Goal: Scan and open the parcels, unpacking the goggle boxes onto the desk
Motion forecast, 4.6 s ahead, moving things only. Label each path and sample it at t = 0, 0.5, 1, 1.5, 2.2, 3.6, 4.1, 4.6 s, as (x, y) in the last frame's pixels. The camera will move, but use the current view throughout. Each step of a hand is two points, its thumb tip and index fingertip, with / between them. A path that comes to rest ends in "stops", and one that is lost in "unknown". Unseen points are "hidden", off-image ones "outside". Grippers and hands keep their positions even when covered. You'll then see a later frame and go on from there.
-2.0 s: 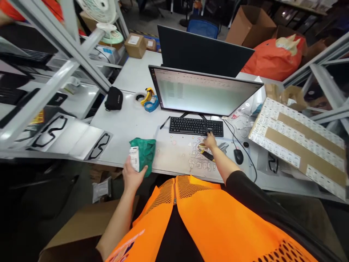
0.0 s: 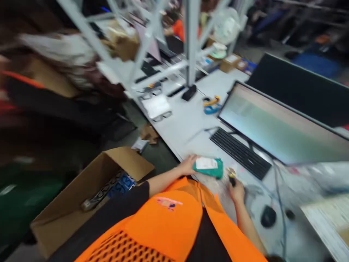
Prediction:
green plastic mailer bag: (208, 167) (214, 166) (210, 168) (210, 167) (209, 166) (212, 168) (205, 159) (208, 158)
grey barcode scanner: (252, 191) (254, 192) (257, 189) (245, 186) (219, 172) (252, 193) stops
yellow and black utility knife: (232, 180) (237, 185) (237, 185) (237, 185) (237, 185) (237, 185) (233, 180) (214, 166)
left hand: (198, 174)/(201, 160) (202, 170)/(207, 156) (196, 171)/(203, 158) (201, 160)/(200, 158) (202, 163)/(201, 161) (200, 174)/(206, 162) (198, 156)/(199, 152) (199, 154)/(201, 154)
right hand: (231, 187)/(232, 182) (247, 199)/(259, 199) (250, 194)/(251, 197) (242, 194)/(241, 190) (217, 180)/(221, 180) (244, 167)/(250, 165) (229, 184)/(234, 180) (213, 171)/(213, 164)

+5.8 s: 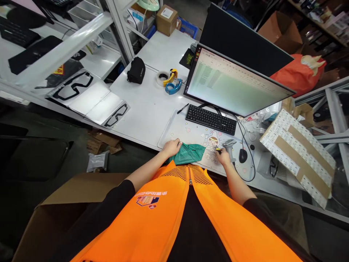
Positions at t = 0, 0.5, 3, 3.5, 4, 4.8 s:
green plastic mailer bag: (189, 154) (191, 155) hidden (239, 172) (287, 233) hidden
white goggle box: hidden hidden (190, 159) (187, 123) (214, 130) (203, 149)
grey barcode scanner: (230, 147) (230, 147) (230, 147) (230, 147) (230, 147) (237, 156)
yellow and black utility knife: (219, 151) (214, 157) stops
left hand: (182, 143)/(179, 144) (190, 152)/(188, 148) (184, 168)/(189, 149) (177, 120)/(176, 118) (198, 128)/(202, 133) (188, 150)/(189, 152)
right hand: (217, 151)/(220, 150) (192, 159)/(190, 154) unknown

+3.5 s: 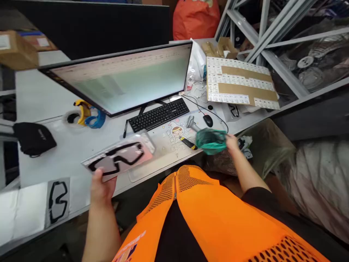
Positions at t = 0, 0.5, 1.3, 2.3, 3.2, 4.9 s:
green plastic mailer bag: (211, 140) (267, 152) hidden hidden hidden hidden
white goggle box: (119, 156) (158, 131) (166, 154) (162, 157) (136, 173) outside
grey barcode scanner: (192, 124) (192, 124) (201, 129) (195, 127) (191, 121) (191, 121)
left hand: (103, 165)/(109, 158) (143, 143)/(154, 141) (156, 166)/(160, 164) (152, 172)/(158, 169) (131, 188)/(136, 183) (46, 234)/(55, 225)
right hand: (222, 133)/(221, 136) (237, 130)/(237, 129) (201, 128)/(200, 135) (197, 127)/(194, 135) (176, 120)/(176, 113) (204, 124)/(206, 121)

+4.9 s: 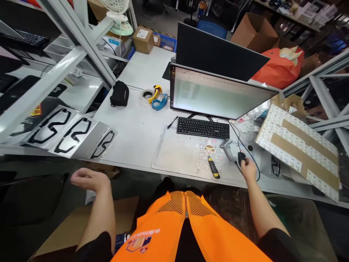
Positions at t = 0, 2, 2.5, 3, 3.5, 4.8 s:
left hand: (90, 163)/(96, 161) (165, 153)/(156, 150) stops
right hand: (241, 161)/(243, 158) (238, 157)/(244, 153) stops

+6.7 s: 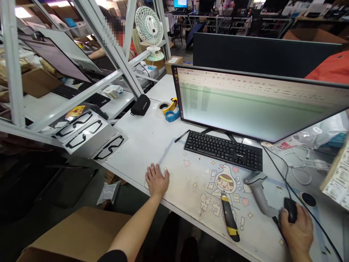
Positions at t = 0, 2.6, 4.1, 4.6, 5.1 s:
black wired mouse: (290, 210) (291, 210) (300, 216) stops

